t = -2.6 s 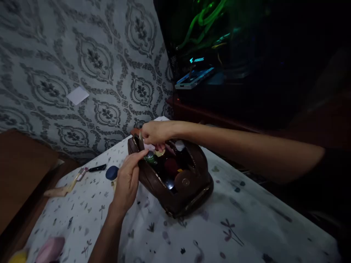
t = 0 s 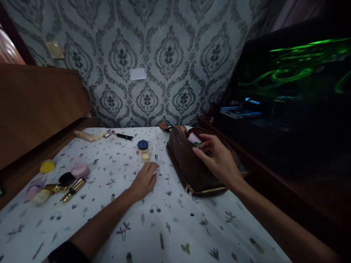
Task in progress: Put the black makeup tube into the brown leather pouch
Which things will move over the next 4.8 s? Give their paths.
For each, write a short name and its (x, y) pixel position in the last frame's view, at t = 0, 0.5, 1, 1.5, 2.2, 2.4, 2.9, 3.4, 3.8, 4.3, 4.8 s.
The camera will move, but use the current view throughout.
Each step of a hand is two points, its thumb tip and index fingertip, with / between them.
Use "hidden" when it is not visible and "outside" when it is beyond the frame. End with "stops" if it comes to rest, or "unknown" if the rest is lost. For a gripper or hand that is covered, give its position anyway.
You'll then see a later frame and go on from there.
black makeup tube: (124, 137) (124, 137) (124, 137) (124, 137) (124, 137) (126, 137) (123, 141) (123, 148) (124, 152) (124, 157) (131, 157)
left hand: (155, 174)/(162, 168) (156, 177)/(161, 172) (155, 177)/(162, 173) (137, 163)/(142, 162) (125, 139)/(127, 132) (124, 139)/(127, 135) (123, 141)/(123, 141) (123, 142)/(122, 145) (123, 151)/(123, 153) (123, 161)/(125, 157) (138, 159)/(133, 164)
right hand: (195, 147)/(198, 136) (193, 137)/(189, 133) (195, 137)/(192, 131) (142, 169)/(139, 170) (136, 169)/(133, 171) stops

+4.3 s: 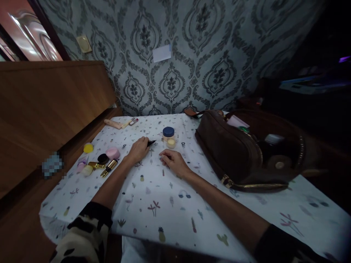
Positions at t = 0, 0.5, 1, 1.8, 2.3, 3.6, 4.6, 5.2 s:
black makeup tube: (149, 144) (157, 145) (163, 152) (167, 150) (169, 151) (191, 147) (200, 143) (198, 139)
left hand: (148, 147)/(150, 144) (165, 146)/(159, 151) (165, 146)/(163, 160) (164, 155)/(165, 155) (170, 157)/(167, 156) (173, 148)/(166, 157) (173, 154)/(169, 156) (174, 158)/(168, 164)
right hand: (162, 157)/(160, 157) (162, 157)/(160, 156) (165, 148)/(166, 153) (176, 140)/(177, 149) (176, 144)/(175, 144) (168, 146)/(168, 145) (169, 146)/(170, 148) (168, 147)/(171, 151)

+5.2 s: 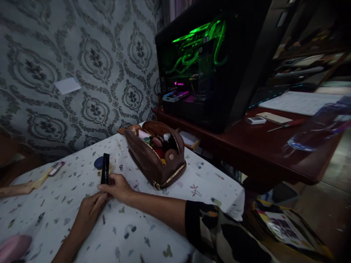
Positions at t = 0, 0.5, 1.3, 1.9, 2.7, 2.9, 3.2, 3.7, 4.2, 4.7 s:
black makeup tube: (105, 171) (104, 172) (100, 172) (89, 186) (88, 180) (85, 185) (94, 182) (105, 166) (141, 137) (147, 139)
left hand: (107, 193)/(106, 203) (107, 193)/(102, 209) (111, 196)/(105, 211) (86, 183)/(93, 189) (74, 183)/(85, 188) (69, 181)/(77, 189) (81, 171)/(85, 184) (97, 149)/(105, 155) (134, 143)/(138, 141) (138, 146)/(142, 146)
right hand: (94, 186)/(103, 186) (95, 186)/(105, 187) (100, 181)/(105, 184) (94, 197)/(98, 195) (100, 174)/(100, 174) (95, 187)/(97, 186) (91, 188)/(100, 190) (103, 165)/(104, 157) (138, 134)/(141, 129) (148, 135)/(152, 129)

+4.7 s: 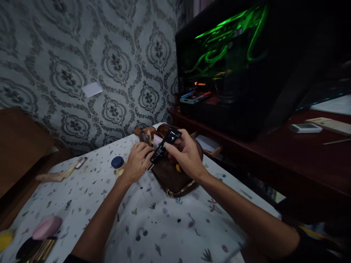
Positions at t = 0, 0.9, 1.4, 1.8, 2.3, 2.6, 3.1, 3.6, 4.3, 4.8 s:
black makeup tube: (163, 147) (154, 133) (150, 138) (150, 143) (151, 144) (152, 144) (152, 143) (153, 145) (152, 144) hidden
left hand: (153, 151)/(157, 151) (148, 155)/(154, 156) (147, 155)/(154, 157) (147, 155)/(154, 157) (146, 156)/(155, 156) (148, 158)/(154, 152) stops
right hand: (164, 143)/(168, 136) (154, 130)/(155, 122) (149, 133)/(150, 126) (152, 137)/(152, 138) (153, 136)/(156, 140) unknown

